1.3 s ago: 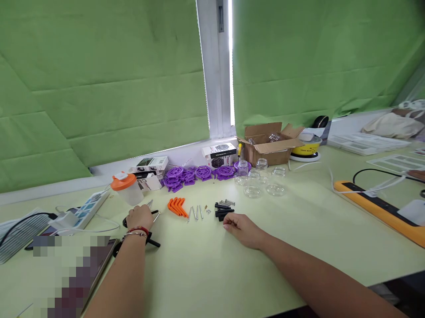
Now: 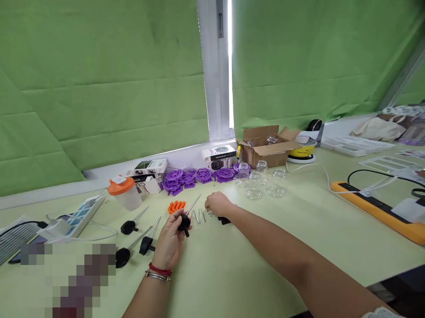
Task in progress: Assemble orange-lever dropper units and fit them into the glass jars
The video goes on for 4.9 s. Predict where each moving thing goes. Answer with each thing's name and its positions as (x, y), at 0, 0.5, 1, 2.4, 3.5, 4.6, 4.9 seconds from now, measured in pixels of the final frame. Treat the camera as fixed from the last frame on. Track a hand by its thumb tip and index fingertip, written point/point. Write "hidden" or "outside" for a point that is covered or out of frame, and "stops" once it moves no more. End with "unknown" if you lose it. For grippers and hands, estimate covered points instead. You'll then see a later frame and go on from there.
black pump head with metal tube: (185, 221) (194, 230) (198, 234) (203, 235) stops
left hand: (182, 215)/(184, 211) (195, 232)/(198, 226) (199, 238)/(202, 232) (203, 239)/(205, 234) stops
right hand: (213, 209)/(210, 212) (226, 217)/(226, 218) (229, 229)/(230, 226) (229, 227)/(231, 226) (227, 224)/(233, 232) (229, 227)/(230, 227) (228, 223)/(234, 232)

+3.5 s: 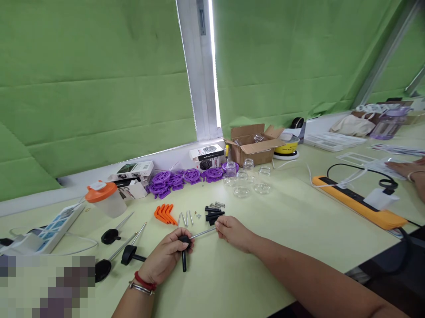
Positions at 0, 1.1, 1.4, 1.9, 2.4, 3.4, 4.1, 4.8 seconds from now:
right hand: (213, 225)/(220, 233) (216, 228)/(217, 228) (215, 224)/(221, 233) (216, 230)/(216, 227) (214, 225)/(220, 234) (216, 230)/(215, 225) stops

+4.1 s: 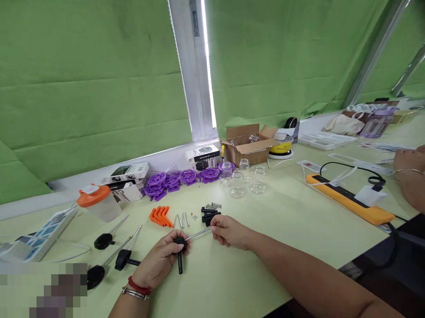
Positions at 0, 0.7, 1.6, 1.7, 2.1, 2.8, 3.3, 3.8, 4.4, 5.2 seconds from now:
black pump head with metal tube: (182, 242) (181, 242) (181, 242) (181, 242) (181, 242) (180, 243) (181, 243) (182, 244) (171, 241) (134, 217)
left hand: (184, 247)/(186, 240) (184, 247)/(186, 240) (184, 246)/(186, 239) (184, 246)/(186, 240) (184, 247)/(186, 240) (183, 246)/(186, 240) (185, 248)/(187, 241) (185, 251)/(189, 244) (180, 243)/(182, 239) (131, 226)/(131, 225)

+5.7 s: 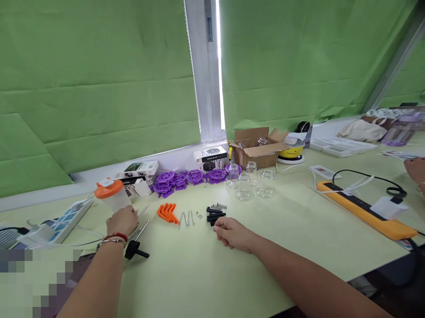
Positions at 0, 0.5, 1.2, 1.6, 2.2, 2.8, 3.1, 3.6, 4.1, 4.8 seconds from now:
black pump head with metal tube: hidden hidden (150, 207) (171, 219) (170, 225) (176, 235) (181, 239) (182, 240) stops
right hand: (215, 230)/(217, 233) (214, 230)/(217, 234) (214, 231)/(217, 233) (210, 223)/(210, 226) (199, 214)/(198, 216) (213, 222)/(212, 221) (216, 231)/(216, 228) stops

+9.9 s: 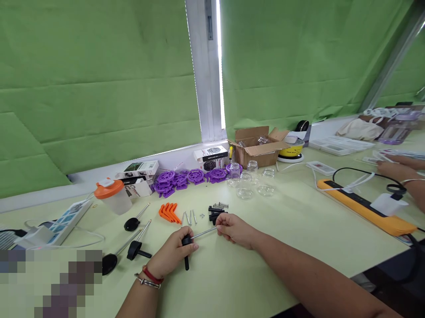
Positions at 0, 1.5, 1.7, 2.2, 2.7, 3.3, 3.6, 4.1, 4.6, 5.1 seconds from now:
black pump head with metal tube: (189, 240) (190, 241) (190, 241) (190, 240) (190, 241) (145, 220) (112, 222) (121, 223) hidden hidden
left hand: (199, 245)/(193, 242) (198, 246)/(194, 244) (199, 246)/(193, 244) (198, 246)/(193, 244) (199, 245)/(193, 243) (156, 215)/(151, 216) (115, 221)/(108, 224) (123, 229)/(121, 227) (122, 230)/(122, 226) (137, 215)/(134, 205)

